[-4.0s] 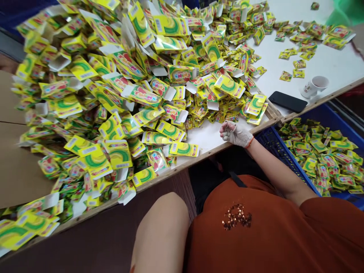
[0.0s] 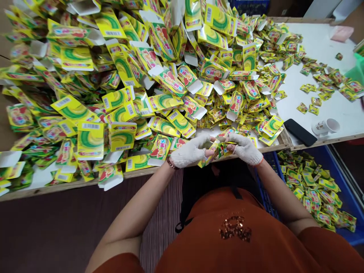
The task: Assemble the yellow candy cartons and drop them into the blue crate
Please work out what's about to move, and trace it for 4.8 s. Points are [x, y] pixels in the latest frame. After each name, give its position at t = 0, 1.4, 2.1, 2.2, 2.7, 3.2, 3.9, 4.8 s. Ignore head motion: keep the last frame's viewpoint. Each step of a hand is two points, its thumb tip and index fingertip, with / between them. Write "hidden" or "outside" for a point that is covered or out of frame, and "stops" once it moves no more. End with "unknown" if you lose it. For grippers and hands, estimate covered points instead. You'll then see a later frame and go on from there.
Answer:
yellow candy carton: hidden [218, 152] [219, 165] [220, 168] [219, 186] [219, 190] [287, 172] hidden
right hand: [226, 147]/[223, 144] [226, 146]/[223, 148] [223, 155]/[223, 149] [224, 160]/[224, 155] [221, 176]/[220, 174] [220, 180]/[220, 184] [265, 153]/[250, 158] [218, 147]/[221, 138]

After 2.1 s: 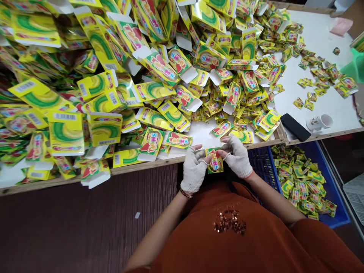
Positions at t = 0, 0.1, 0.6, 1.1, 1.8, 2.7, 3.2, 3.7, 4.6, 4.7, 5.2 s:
yellow candy carton: [214, 160] [215, 163] [214, 180] [214, 185] [282, 167] hidden hidden hidden hidden hidden hidden
yellow candy carton: [178, 140] [178, 140] [178, 140] [178, 140] [178, 140] [178, 140] [178, 140] [178, 140] [178, 140] [178, 140] [186, 141]
bunch of small candy packets: hidden hidden hidden hidden hidden [213, 139] [214, 144] [214, 146] [206, 153] [208, 155] [219, 151]
left hand: [212, 155]/[203, 146] [214, 159]/[206, 151] [214, 176]/[209, 166] [209, 175]/[210, 179] [206, 158]/[207, 151] [207, 139]/[209, 141] [133, 144]/[135, 145] unknown
right hand: [218, 150]/[218, 144] [219, 155]/[220, 150] [216, 170]/[215, 169] [215, 175]/[214, 179] [261, 148]/[245, 153] [213, 141]/[216, 132] [211, 144]/[211, 136] [211, 145]/[214, 144] [206, 152]/[210, 151] [208, 152]/[213, 148] [217, 149]/[218, 144]

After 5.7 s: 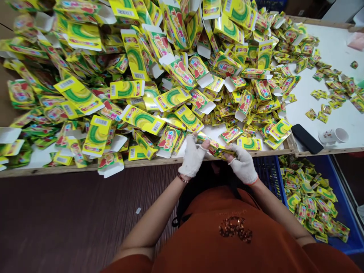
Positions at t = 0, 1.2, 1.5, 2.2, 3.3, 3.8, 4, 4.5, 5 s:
yellow candy carton: [208, 145] [219, 157] [217, 153] [216, 150] [216, 187] [216, 190] [214, 191] [334, 181] hidden
left hand: [211, 142]/[201, 134] [217, 158]/[214, 150] [214, 156]/[208, 145] [220, 153]/[212, 141] [216, 182]/[211, 172] [210, 182]/[212, 183] [210, 190]/[213, 185] [207, 153]/[206, 151] [206, 151]/[202, 149]
right hand: [224, 154]/[224, 149] [228, 151]/[227, 152] [228, 151]/[227, 149] [220, 156]/[220, 161] [219, 177]/[217, 175] [218, 180]/[217, 184] [219, 191]/[215, 189] [282, 152]/[268, 161] [222, 127]/[219, 124]

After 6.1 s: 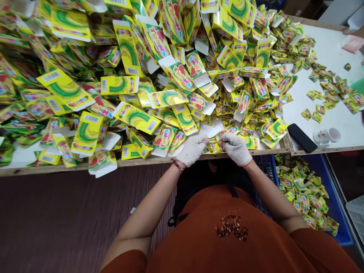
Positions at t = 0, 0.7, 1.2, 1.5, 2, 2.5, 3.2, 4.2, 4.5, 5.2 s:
yellow candy carton: [201, 104] [201, 104] [215, 109] [218, 140] [219, 147] [220, 148] [219, 168] [216, 186] [215, 190] [354, 171]
bunch of small candy packets: [214, 146] [222, 148] [224, 146] [238, 142] [226, 140] hidden hidden hidden hidden hidden
left hand: [209, 140]/[207, 148] [199, 114]/[203, 111] [206, 116]/[211, 102] [212, 147]/[213, 134] [217, 153]/[217, 142] [217, 152]/[215, 140] [219, 164]/[212, 156] [214, 175]/[215, 178] [212, 187]/[216, 182] [219, 119]/[223, 115]
right hand: [220, 142]/[221, 145] [221, 144]/[223, 143] [224, 142]/[225, 141] [240, 135]/[239, 137] [226, 140]/[226, 140] [228, 146]/[221, 144] [222, 161]/[223, 154] [218, 175]/[218, 179] [220, 188]/[218, 190] [268, 150]/[254, 160]

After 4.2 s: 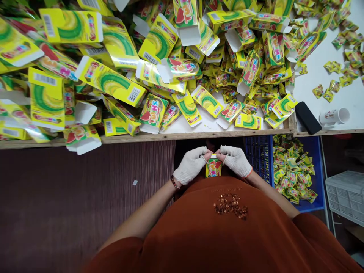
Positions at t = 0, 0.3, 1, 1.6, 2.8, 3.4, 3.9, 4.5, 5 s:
yellow candy carton: [214, 166] [212, 170] outside hidden hidden hidden hidden hidden hidden
bunch of small candy packets: hidden hidden hidden [218, 126] [219, 125] [201, 127] [209, 129] [258, 125] [263, 126]
left hand: [211, 154]/[213, 157] [209, 166]/[213, 161] [219, 91]/[224, 87] [204, 115]/[205, 112] outside [195, 127]/[195, 119] [210, 128]/[204, 121] [232, 115]/[237, 121] unknown
right hand: [216, 155]/[215, 158] [217, 167]/[215, 169] [273, 130]/[256, 140] [222, 123]/[223, 124] [223, 123]/[224, 123] [209, 121]/[211, 124] [216, 126]/[215, 122] [265, 123]/[261, 119] [272, 125]/[268, 120]

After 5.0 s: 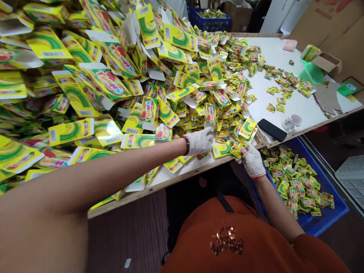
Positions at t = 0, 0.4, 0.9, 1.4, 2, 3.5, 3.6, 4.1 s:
yellow candy carton: [203, 150] [202, 152] [203, 160] [203, 163] [204, 165] [205, 172] [204, 171] [207, 180]
bunch of small candy packets: [236, 149] [234, 149] [219, 153] [215, 160] [213, 161] hidden hidden hidden
right hand: [240, 147]/[239, 142] [238, 147]/[236, 144] [221, 149]/[218, 145] [220, 157]/[219, 159] [216, 157]/[214, 158] [207, 162]/[209, 159] [209, 159]/[212, 152] [207, 180]/[205, 172]

